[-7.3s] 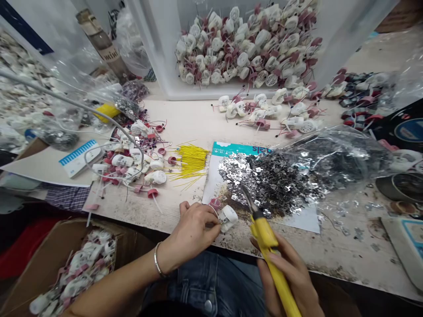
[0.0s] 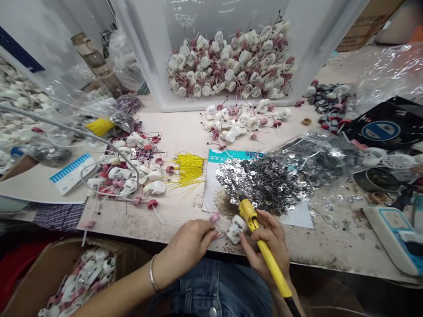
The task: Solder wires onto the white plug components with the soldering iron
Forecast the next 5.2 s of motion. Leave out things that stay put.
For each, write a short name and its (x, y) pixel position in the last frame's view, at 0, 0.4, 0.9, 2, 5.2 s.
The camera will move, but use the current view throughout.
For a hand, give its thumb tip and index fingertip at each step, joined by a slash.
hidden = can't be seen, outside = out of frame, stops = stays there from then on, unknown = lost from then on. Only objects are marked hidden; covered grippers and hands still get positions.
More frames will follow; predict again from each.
yellow soldering iron: (255, 229) (265, 226) (250, 228) (263, 229) hidden
white plug with wires and pink cap: (236, 230) (241, 231) (233, 229) (240, 226) (246, 227)
left hand: (217, 235)/(215, 244) (228, 250)/(232, 259) (221, 254)/(218, 257) (226, 235)/(229, 240) (239, 241)/(235, 227)
right hand: (245, 233)/(252, 243) (249, 233)/(263, 242) (237, 232)/(245, 235) (241, 235)/(255, 240) unknown

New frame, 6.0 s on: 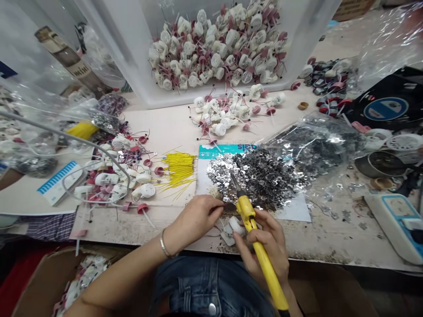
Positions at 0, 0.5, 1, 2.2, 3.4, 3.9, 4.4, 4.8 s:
yellow soldering iron: (252, 229) (253, 234) (259, 246) (253, 207) (262, 263) (260, 264) (271, 265) (253, 234)
white plug with wires and pink cap: (233, 229) (219, 233) (219, 233) (219, 233) (219, 233) (219, 233) (219, 233) (222, 239)
left hand: (222, 209)/(226, 213) (214, 206)/(217, 207) (216, 201)/(214, 207) (207, 202)/(205, 209) (219, 210)/(218, 216) (219, 209)/(217, 218) (216, 210)/(215, 215) (235, 224)/(236, 225)
right hand: (239, 231)/(245, 240) (250, 241)/(251, 235) (264, 260)/(259, 239) (249, 215)/(241, 208) (268, 280)/(263, 266) (269, 281)/(261, 266) (271, 279)/(279, 270) (238, 238)/(246, 254)

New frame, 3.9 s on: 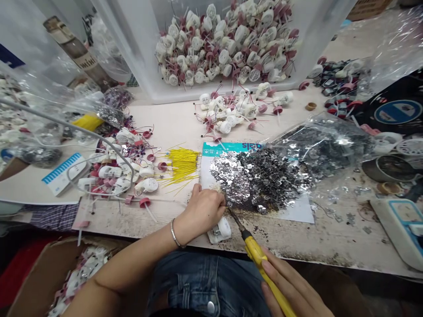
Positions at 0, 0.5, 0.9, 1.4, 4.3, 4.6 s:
yellow soldering iron: (262, 262) (273, 263) (257, 232) (251, 219) hidden hidden
white plug with wires and pink cap: (220, 231) (220, 231) (225, 235) (226, 219) (229, 218) (229, 217)
left hand: (222, 206)/(220, 215) (219, 207)/(217, 212) (238, 221)/(239, 222) (215, 231)/(219, 229) (219, 227)/(221, 229) (219, 226)/(221, 228)
right hand: (270, 279)/(264, 264) (273, 277)/(282, 268) (240, 235)/(249, 251) (237, 220)/(243, 230) unknown

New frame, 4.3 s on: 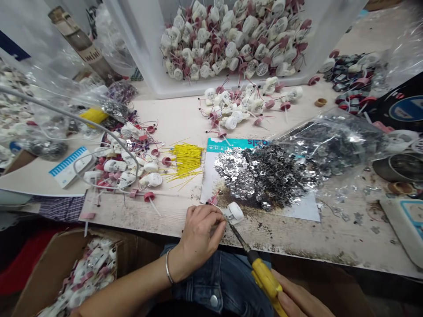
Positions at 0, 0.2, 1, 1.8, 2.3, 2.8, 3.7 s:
yellow soldering iron: hidden hidden (262, 231) (282, 214) (290, 235) (272, 220) (261, 213)
white plug with wires and pink cap: (229, 123) (229, 123) (229, 123) (229, 123) (229, 123) (229, 123) (236, 222)

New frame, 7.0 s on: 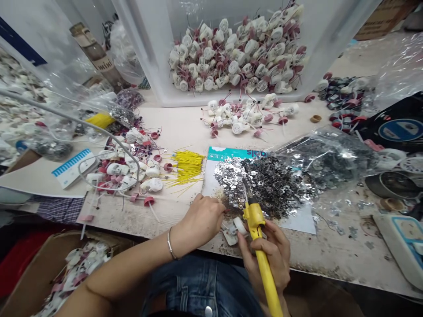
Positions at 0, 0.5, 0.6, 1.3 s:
yellow soldering iron: (258, 234) (269, 246) (271, 250) (268, 252)
left hand: (224, 211)/(227, 214) (224, 207)/(225, 210) (228, 205)/(229, 207) (227, 203)/(225, 209)
right hand: (242, 233)/(248, 246) (267, 256)/(275, 244) (273, 265)/(286, 248) (273, 267)/(269, 250)

